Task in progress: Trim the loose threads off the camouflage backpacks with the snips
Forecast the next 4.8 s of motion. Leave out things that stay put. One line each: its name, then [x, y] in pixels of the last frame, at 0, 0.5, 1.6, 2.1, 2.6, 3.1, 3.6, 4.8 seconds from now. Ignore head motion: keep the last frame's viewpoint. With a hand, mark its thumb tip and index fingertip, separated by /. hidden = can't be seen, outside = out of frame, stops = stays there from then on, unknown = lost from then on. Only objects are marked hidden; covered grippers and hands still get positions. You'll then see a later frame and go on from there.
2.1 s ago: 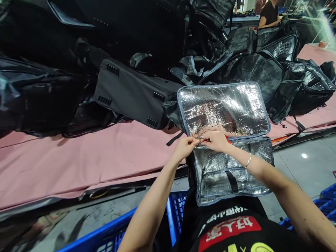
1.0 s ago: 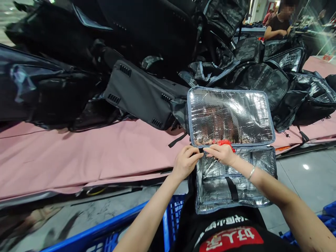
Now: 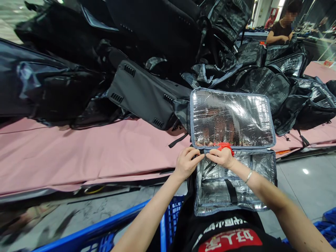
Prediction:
camouflage backpack with silver and grey lining: [232, 155] [229, 157] [227, 154] [227, 154] [228, 155] [228, 155] [225, 154] [231, 158]
black thread snips with red wrap: [221, 148] [251, 163] [254, 168] [258, 168] [255, 168] [252, 167] [259, 162] [260, 161]
left hand: [199, 157]/[206, 156] [204, 153]/[208, 151] [233, 156]/[241, 158] [234, 157]/[241, 158] [235, 157]/[241, 159] [235, 157]/[240, 159] [239, 148]/[237, 153] [229, 154]/[230, 153]
right hand: [210, 154]/[206, 155] [243, 159]/[241, 162] [252, 169]/[253, 165] [255, 166]/[256, 165] [252, 168]/[251, 166] [250, 169]/[247, 166] [257, 164]/[259, 160] [254, 157]/[251, 156]

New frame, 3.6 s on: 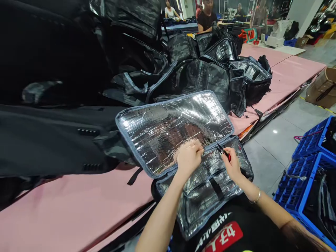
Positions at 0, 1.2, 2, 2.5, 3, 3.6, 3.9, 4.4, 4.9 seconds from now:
black thread snips with red wrap: [224, 153] [223, 152] [219, 156] [221, 162] [222, 160] [221, 161] [221, 159] [218, 160] [218, 161]
left hand: [202, 150]/[202, 155] [190, 162]/[191, 161] [203, 161]/[205, 165] [203, 159]/[203, 167] stops
right hand: [223, 156]/[224, 151] [215, 152]/[214, 152] [211, 149]/[218, 155] [217, 165]/[218, 162] [219, 161]/[220, 158] [217, 165]/[218, 161] [218, 163]/[218, 159] [215, 163]/[214, 161] [217, 164]/[216, 162]

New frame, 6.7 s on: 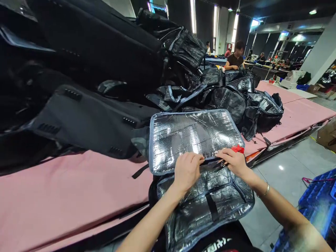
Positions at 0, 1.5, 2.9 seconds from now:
left hand: [202, 159]/[202, 160] [200, 163]/[201, 167] [201, 163]/[201, 168]
right hand: [226, 158]/[217, 157] [221, 162]/[214, 161] [227, 158]/[219, 159]

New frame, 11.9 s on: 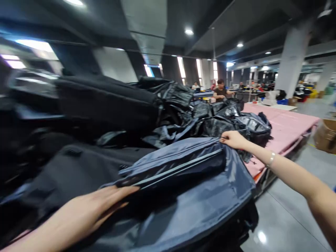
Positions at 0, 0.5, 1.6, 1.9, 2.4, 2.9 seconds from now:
camouflage backpack with silver and grey lining: [181, 196] [186, 218] [188, 220] [184, 219] [189, 243] outside
black thread snips with red wrap: [226, 139] [199, 158] [190, 151] [191, 147] [230, 158] [219, 240]
right hand: [221, 141]/[221, 143] [201, 157]/[192, 160] [186, 160]/[188, 162] [186, 158]/[189, 162] [226, 161]/[218, 161] outside

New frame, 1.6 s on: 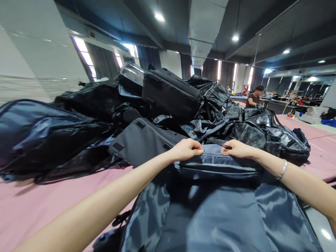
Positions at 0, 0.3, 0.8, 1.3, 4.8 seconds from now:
camouflage backpack with silver and grey lining: [218, 206] [216, 204] [221, 227] [214, 237] outside
black thread snips with red wrap: [228, 147] [231, 143] [268, 167] [246, 240] outside
left hand: [203, 152]/[202, 154] [205, 151]/[201, 154] [204, 160]/[203, 159] [206, 163]/[203, 162] outside
right hand: [223, 154]/[224, 156] [225, 151]/[226, 156] [263, 167]/[254, 165] outside/[229, 249] outside

